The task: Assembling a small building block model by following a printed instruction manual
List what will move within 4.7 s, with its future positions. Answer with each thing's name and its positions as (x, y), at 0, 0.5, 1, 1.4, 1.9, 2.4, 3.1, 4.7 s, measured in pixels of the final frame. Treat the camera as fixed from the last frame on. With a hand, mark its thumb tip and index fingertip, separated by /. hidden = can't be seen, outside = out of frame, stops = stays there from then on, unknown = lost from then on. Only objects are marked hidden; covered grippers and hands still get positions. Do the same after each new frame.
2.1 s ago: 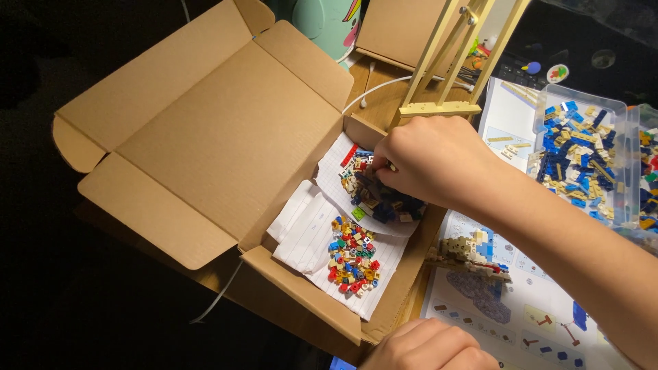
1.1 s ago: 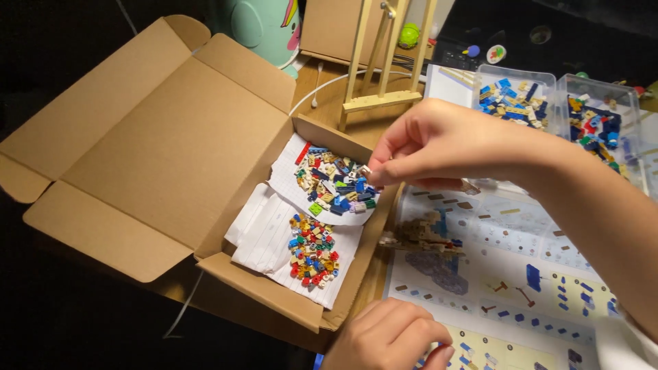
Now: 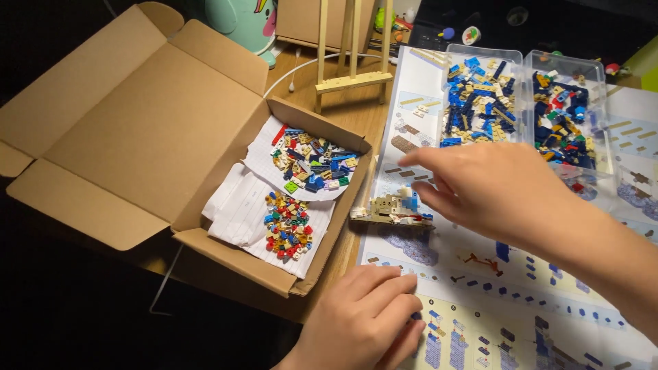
small white brick: hidden (386, 141) hidden hidden hidden (422, 149) (510, 241) (519, 207)
left hand: (421, 316)/(412, 308) (409, 318)/(392, 318) (403, 307)/(388, 308) (405, 311)/(391, 303) (404, 312)/(390, 301) (404, 310)/(392, 297) (422, 308)/(412, 297) (412, 310)/(398, 303)
right hand: (423, 188)/(408, 169) (379, 144)/(395, 156) (386, 148)/(399, 151) (370, 153)/(395, 153) (386, 137)/(394, 146) (432, 158)/(430, 157) (517, 256)/(513, 255) (528, 222)/(515, 207)

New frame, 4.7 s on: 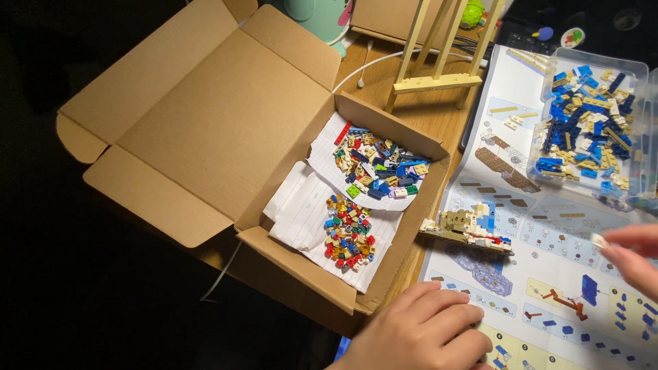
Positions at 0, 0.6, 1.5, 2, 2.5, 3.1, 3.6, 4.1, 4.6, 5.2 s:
small white brick: (598, 241) (390, 200) (400, 183) stops
brown rod piece: (564, 301) (564, 301) (564, 301) (564, 301) (564, 301) (564, 301) (564, 301) (564, 301) (563, 288) (578, 278)
left hand: (496, 359)/(472, 343) (475, 343)/(484, 344) (476, 349)/(485, 346) (479, 354)/(483, 348) (506, 356)/(488, 340) (502, 345)/(495, 332) (507, 346)/(500, 337) (501, 349)/(494, 334) (500, 347)/(492, 331) (514, 347)/(501, 338)
right hand: (608, 259)/(592, 240) (403, 201)/(409, 206) (427, 223)/(406, 219) (437, 237)/(400, 224) (575, 281)/(536, 261) (578, 319)/(553, 288) (580, 318)/(562, 284) (590, 312)/(586, 280) (576, 305)/(573, 292) (587, 300)/(591, 286)

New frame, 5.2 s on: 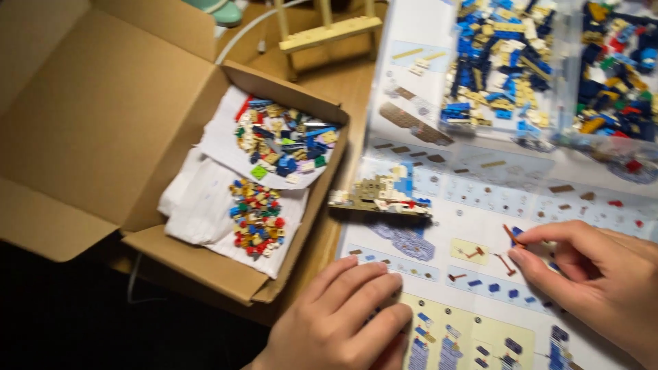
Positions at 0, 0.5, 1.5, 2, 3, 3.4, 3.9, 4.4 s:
brown rod piece: (510, 234) (485, 232) hidden hidden hidden hidden hidden hidden
left hand: (409, 323)/(402, 314) (397, 329)/(393, 307) (635, 307)/(605, 242) (611, 227)/(584, 181) (541, 213)/(532, 181) (530, 189)/(560, 174) (546, 129)/(559, 144) (499, 178)/(544, 150)
right hand: (519, 256)/(525, 240) (500, 253)/(498, 228) (656, 169)/(650, 161) outside outside/(641, 114) (640, 122)/(638, 123) (628, 105)/(640, 104) (550, 252)/(551, 245)

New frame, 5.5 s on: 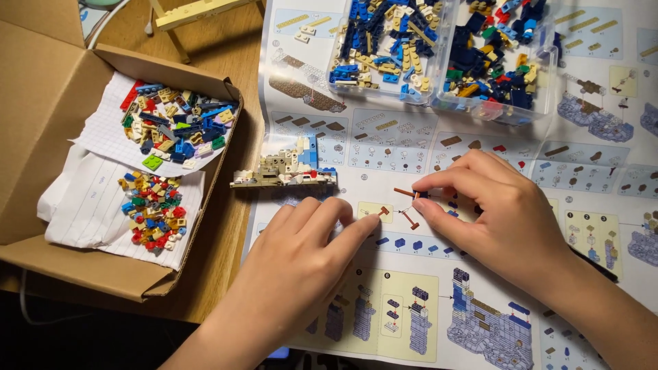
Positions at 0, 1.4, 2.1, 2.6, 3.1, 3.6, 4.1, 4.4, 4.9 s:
brown rod piece: (404, 192) (398, 211) (400, 214) (388, 207) stops
small blue brick: hidden hidden hidden hidden hidden hidden hidden (345, 13) outside
left hand: (344, 247)/(374, 220) (365, 227)/(369, 215) (358, 213)/(366, 202) (311, 221)/(321, 200) (332, 269)/(339, 249) (333, 249)/(340, 231) (310, 220)/(325, 218) (306, 223)/(324, 221) (300, 221)/(308, 213)
right hand: (423, 203)/(416, 189) (411, 206)/(392, 196) (408, 209)/(401, 200) (428, 201)/(411, 197) (466, 209)/(448, 198) (373, 16)/(365, 10) (352, 22)/(351, 12) (350, 27)/(353, 17) (368, 4)/outside

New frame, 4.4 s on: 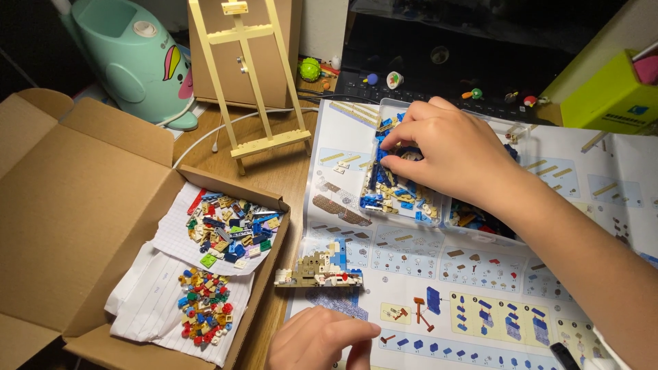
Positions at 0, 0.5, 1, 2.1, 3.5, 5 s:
small blue brick: (381, 153) (396, 145) (443, 309) (414, 303) stops
left hand: (356, 329)/(377, 333) (360, 334)/(369, 328) (359, 332)/(371, 324) (367, 327)/(377, 329) (371, 332)/(377, 330) outside
right hand: (385, 162)/(385, 152) (402, 153)/(402, 144) (447, 318)/(447, 305) (475, 304)/(465, 289) (501, 172)/(492, 183) outside

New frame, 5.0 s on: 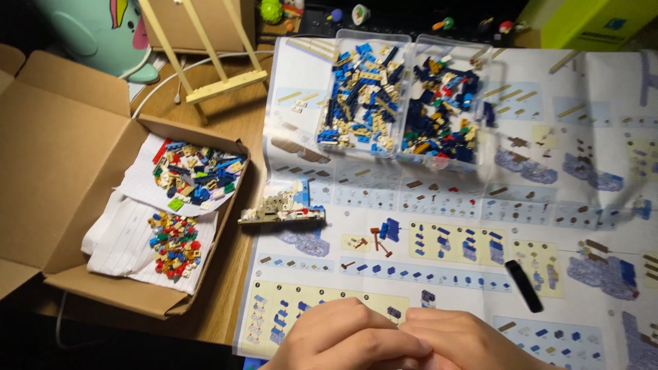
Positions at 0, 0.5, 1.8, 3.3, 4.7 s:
left hand: (424, 355)/(424, 345) (483, 250)/(509, 232) (436, 204)/(465, 191) (259, 337)/(267, 329) (78, 301)/(99, 294)
right hand: (405, 348)/(422, 368) (497, 247)/(496, 294) (474, 204)/(484, 253) (238, 169)/(242, 172) (226, 171)/(227, 172)

